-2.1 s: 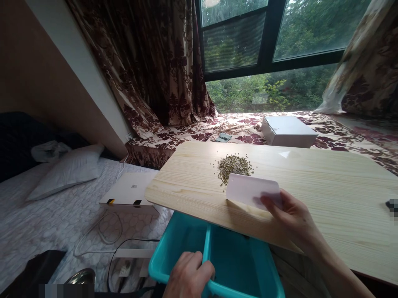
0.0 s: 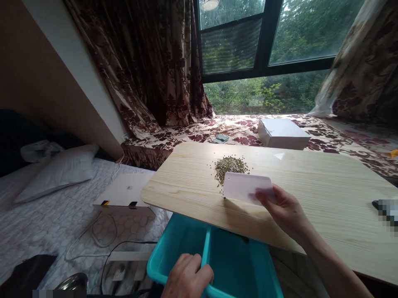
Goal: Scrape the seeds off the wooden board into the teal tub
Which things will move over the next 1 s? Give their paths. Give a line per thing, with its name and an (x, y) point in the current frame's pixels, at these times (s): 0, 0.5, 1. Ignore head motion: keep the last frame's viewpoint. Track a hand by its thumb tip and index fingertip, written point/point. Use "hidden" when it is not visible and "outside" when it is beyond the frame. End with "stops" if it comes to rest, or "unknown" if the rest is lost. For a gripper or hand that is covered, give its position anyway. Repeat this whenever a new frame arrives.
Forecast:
white plastic scraper: (248, 188) (249, 193) (248, 205)
teal two-compartment tub: (214, 262) (214, 261) (206, 258)
left hand: (211, 285)/(205, 284) (209, 282)/(203, 283) (200, 280)/(197, 280)
right hand: (257, 192)/(254, 191) (257, 196)/(255, 195) (258, 207)/(253, 206)

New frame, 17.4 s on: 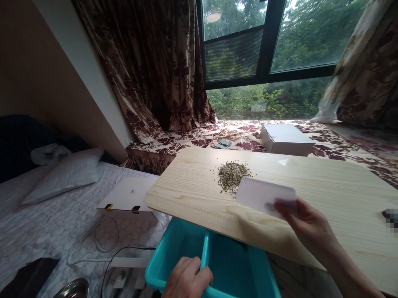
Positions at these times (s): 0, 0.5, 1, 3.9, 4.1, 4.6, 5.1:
white plastic scraper: (266, 196) (258, 192) (265, 194) (259, 204) (261, 226) (245, 185) (240, 187)
teal two-compartment tub: (211, 265) hidden hidden (216, 266) (214, 268) (206, 264) (198, 260)
right hand: (272, 205)/(271, 201) (268, 197)/(266, 195) (273, 200)/(271, 197) (268, 210)/(266, 208) (273, 226)/(269, 226) (253, 189)/(252, 187) (248, 190)/(247, 189)

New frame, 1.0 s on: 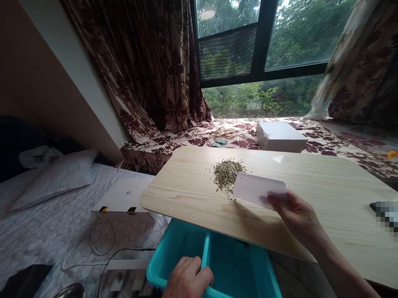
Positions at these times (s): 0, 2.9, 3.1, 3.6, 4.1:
white plastic scraper: (260, 191) (254, 201) (256, 223) (241, 182) (235, 185)
teal two-compartment tub: hidden (213, 264) (211, 265) (203, 262) (195, 259)
right hand: (268, 197)/(266, 193) (263, 206)/(261, 205) (268, 222)/(264, 222) (248, 186)/(247, 184) (243, 187)/(242, 186)

